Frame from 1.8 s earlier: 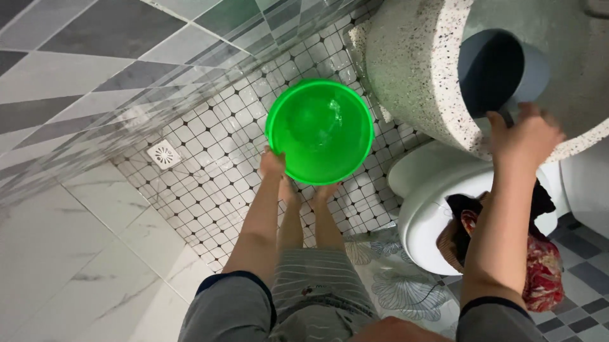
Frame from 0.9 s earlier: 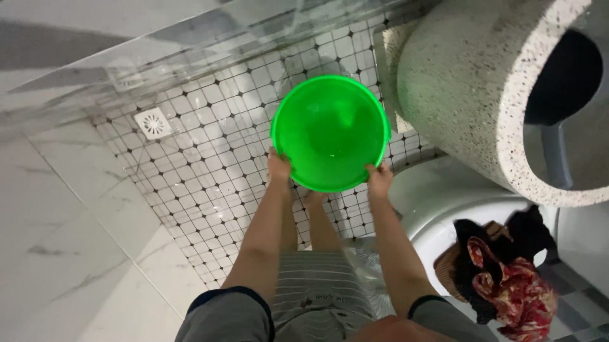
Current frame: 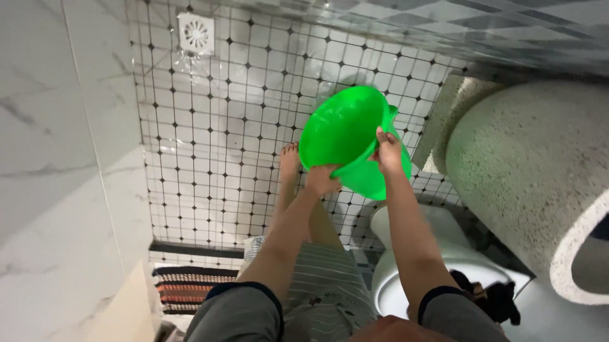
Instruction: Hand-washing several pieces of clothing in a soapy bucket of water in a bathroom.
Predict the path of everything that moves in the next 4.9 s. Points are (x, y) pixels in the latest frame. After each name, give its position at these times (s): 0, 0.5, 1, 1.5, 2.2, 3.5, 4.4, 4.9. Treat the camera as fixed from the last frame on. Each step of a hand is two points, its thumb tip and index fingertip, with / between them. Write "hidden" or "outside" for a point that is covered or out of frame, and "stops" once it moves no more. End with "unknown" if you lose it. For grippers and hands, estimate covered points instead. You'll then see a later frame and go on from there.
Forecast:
green plastic bucket: (354, 141) (341, 145) (340, 146) (379, 160) (357, 135) (375, 153) (445, 170) (445, 170)
gray plastic water dipper: (608, 243) (608, 243) (608, 243) (608, 243) (608, 243) (608, 243) (608, 243) outside
left hand: (343, 180)/(340, 169) (326, 180)/(329, 169) (322, 168)/(324, 164) (304, 169)/(289, 145) (335, 179)/(340, 173) (327, 188)/(334, 179) (452, 164)/(461, 152) (462, 149)/(461, 135)
right hand: (379, 127)/(373, 136) (358, 139)/(366, 125) (342, 154)/(343, 153) (326, 146)/(326, 140) (365, 170)/(362, 170) (349, 202)/(353, 185) (480, 145)/(475, 144) (503, 146)/(484, 137)

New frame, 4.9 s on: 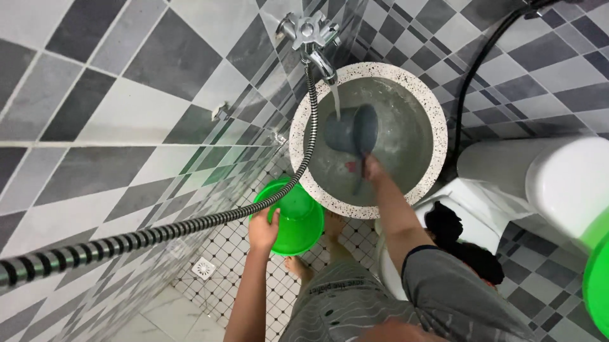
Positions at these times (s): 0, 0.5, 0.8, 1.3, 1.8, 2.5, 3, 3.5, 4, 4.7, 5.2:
gray plastic water dipper: (351, 131) (369, 133) (342, 162) (389, 250) outside outside outside (377, 158) (348, 181) (380, 312) outside
left hand: (278, 210)/(273, 205) (271, 217)/(266, 211) (264, 232)/(257, 222) (250, 254)/(237, 238) (246, 263)/(233, 248) (255, 265)/(244, 248) (264, 250)/(251, 232) (257, 251)/(243, 233) (258, 248)/(244, 231) (256, 252)/(244, 233) (259, 259)/(246, 243)
right hand: (361, 148)/(354, 154) (368, 160)/(376, 154) (356, 160)/(361, 156) (388, 166)/(393, 172) (388, 207)/(396, 209) (387, 208)/(399, 208) (380, 211)/(384, 208) (363, 159)/(366, 154) (361, 146)/(361, 150) (392, 188)/(404, 196) (381, 203)/(395, 206)

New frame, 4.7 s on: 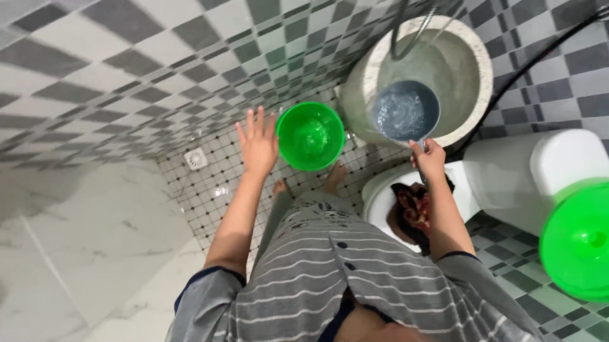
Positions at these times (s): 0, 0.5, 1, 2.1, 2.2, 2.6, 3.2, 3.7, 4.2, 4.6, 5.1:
gray plastic water dipper: (405, 111) (406, 118) (365, 124) (371, 108) (378, 104) (395, 106) (399, 122) (409, 124) (410, 102) (419, 104) (367, 95)
left hand: (274, 138)/(273, 114) (275, 142)/(273, 118) (296, 132)/(297, 109) (301, 123)/(302, 99) (301, 123)/(302, 99) (295, 128)/(297, 104) (291, 139)/(293, 116) (300, 142)/(303, 118) (307, 131)/(311, 106) (308, 126)/(311, 103) (308, 124)/(310, 101)
right hand: (410, 141)/(417, 152) (396, 149)/(406, 157) (378, 159)/(383, 159) (388, 112)/(386, 123) (398, 109)/(395, 115) (415, 124)/(416, 135) (396, 152)/(408, 163) (392, 161)/(400, 169) (396, 142)/(403, 140) (402, 124)/(408, 123) (377, 108)/(377, 118)

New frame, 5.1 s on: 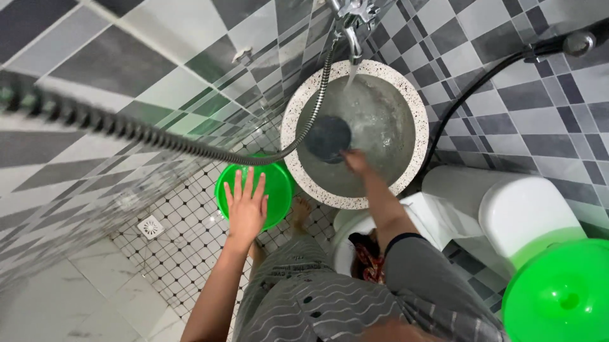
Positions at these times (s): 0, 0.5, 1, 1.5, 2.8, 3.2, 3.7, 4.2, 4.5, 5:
gray plastic water dipper: (327, 139) (352, 142) (357, 172) (360, 174) (358, 131) (320, 141) (358, 135) (364, 161) (380, 159) (368, 161)
left hand: (265, 198)/(262, 175) (255, 207)/(250, 185) (260, 215)/(256, 193) (264, 215)/(261, 194) (271, 187)/(268, 166) (271, 190)/(267, 167) (262, 194)/(258, 172) (262, 200)/(257, 179) (264, 199)/(260, 177) (267, 199)/(264, 177)
right hand: (339, 150)/(342, 159) (372, 163)/(379, 171) (368, 201)/(376, 211) (355, 208)/(366, 212) (357, 159)/(359, 157) (333, 154)/(336, 162) (374, 161)/(379, 169) (375, 191)/(384, 201) (380, 193)/(392, 202) (371, 203)/(379, 206)

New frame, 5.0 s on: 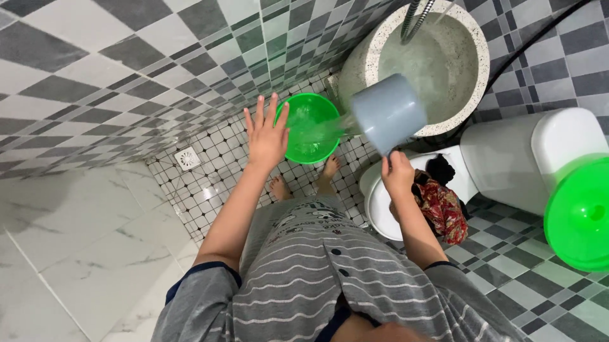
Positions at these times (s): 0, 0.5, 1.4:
gray plastic water dipper: (388, 113) (409, 91) (353, 102)
right hand: (383, 155)/(391, 160) (395, 130)/(404, 130) (364, 114)/(366, 122)

